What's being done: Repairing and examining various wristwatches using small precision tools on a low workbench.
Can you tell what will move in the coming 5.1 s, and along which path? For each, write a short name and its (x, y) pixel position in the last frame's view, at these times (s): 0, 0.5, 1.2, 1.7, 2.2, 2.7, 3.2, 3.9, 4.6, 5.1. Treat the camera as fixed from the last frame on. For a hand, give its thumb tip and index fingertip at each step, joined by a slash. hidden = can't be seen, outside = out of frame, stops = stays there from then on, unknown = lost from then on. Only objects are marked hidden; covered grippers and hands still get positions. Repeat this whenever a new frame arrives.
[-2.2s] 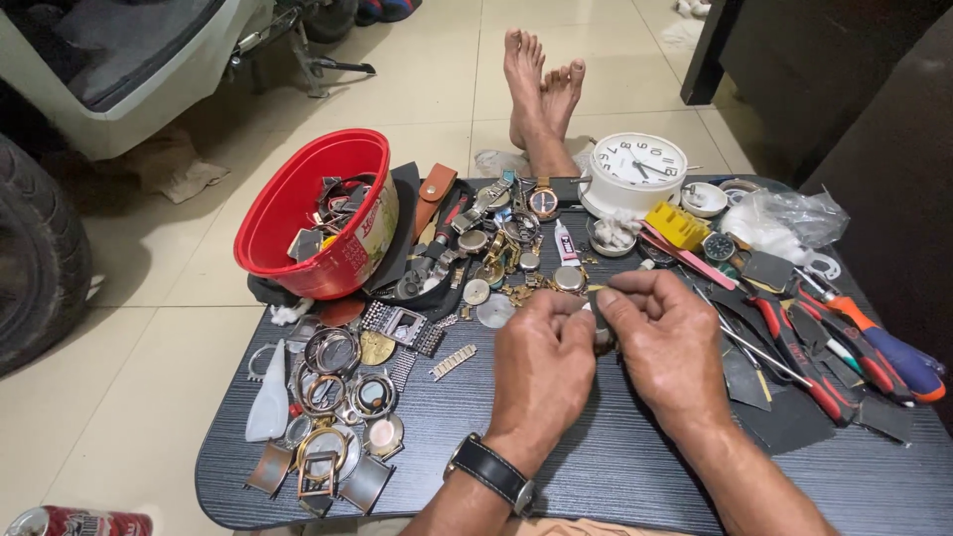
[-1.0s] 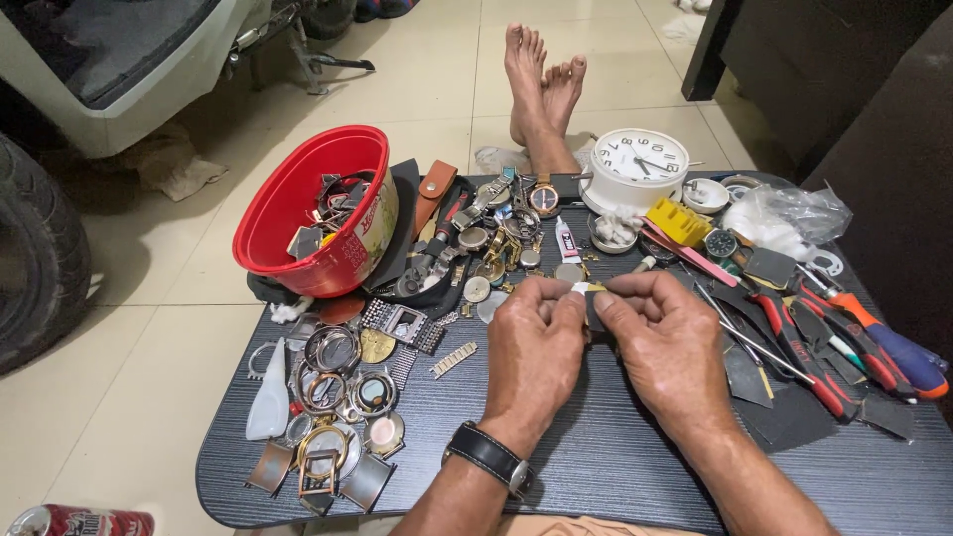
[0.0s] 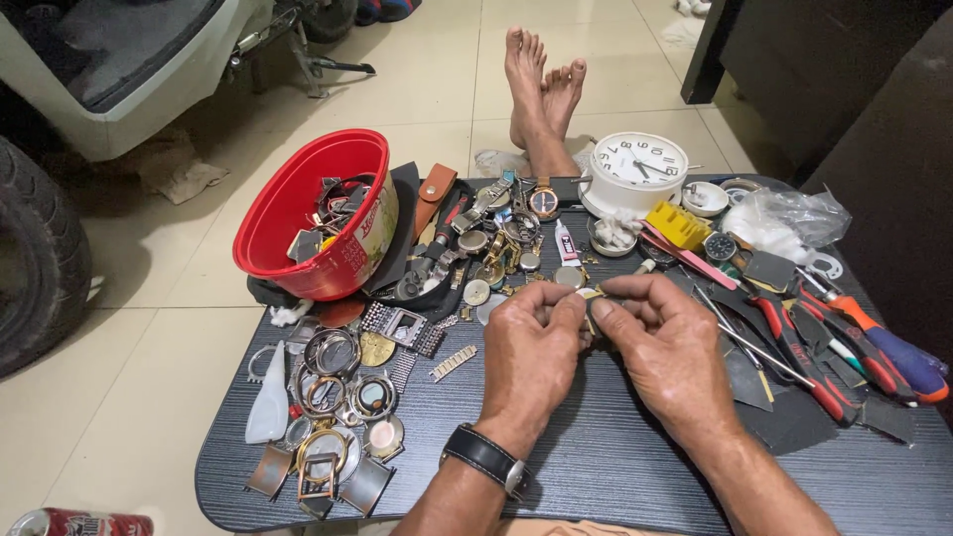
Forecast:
small folded piece of dark sandpaper: (593, 307) (593, 303) (610, 293) (599, 297) (605, 298) (595, 302) (604, 295) (591, 306) stops
left hand: (572, 307)/(586, 303) (571, 306)/(585, 302) (566, 296)/(570, 283) (578, 312)/(589, 303) (581, 312)/(581, 293) (571, 300)/(572, 283) (580, 308)/(587, 302) (568, 305)/(579, 299) (558, 296)/(565, 293) (571, 303)/(587, 302)
right hand: (599, 309)/(608, 286) (599, 305)/(608, 282) (623, 289)/(632, 273) (602, 298)/(610, 280) (610, 294)/(621, 278) (596, 300)/(605, 281) (609, 292)/(619, 277) (594, 305)/(605, 288) (603, 297)/(614, 283) (598, 308)/(606, 291)

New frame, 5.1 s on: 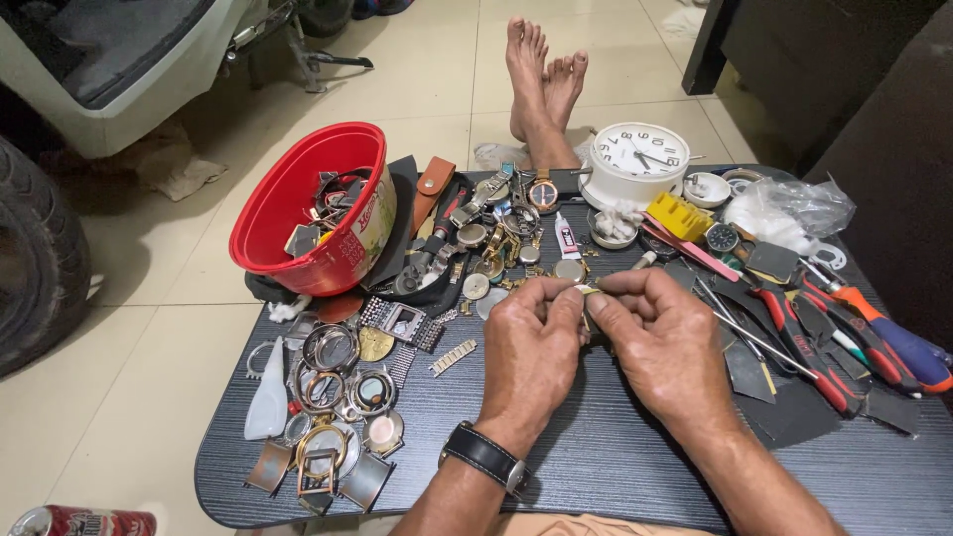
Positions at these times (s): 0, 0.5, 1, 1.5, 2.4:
small round white watch dial: (581, 292) (583, 302) (594, 316) (581, 297) (598, 300)
small folded piece of dark sandpaper: (590, 301) (594, 294) (597, 291) (596, 295) (608, 286)
left hand: (568, 297)/(584, 296) (570, 297)/(586, 298) (578, 302)/(596, 304) (568, 294)/(579, 291) (587, 307)/(596, 305)
right hand: (595, 302)/(604, 285) (597, 297)/(608, 278) (600, 289)/(612, 274) (602, 297)/(619, 274) (619, 285)/(633, 266)

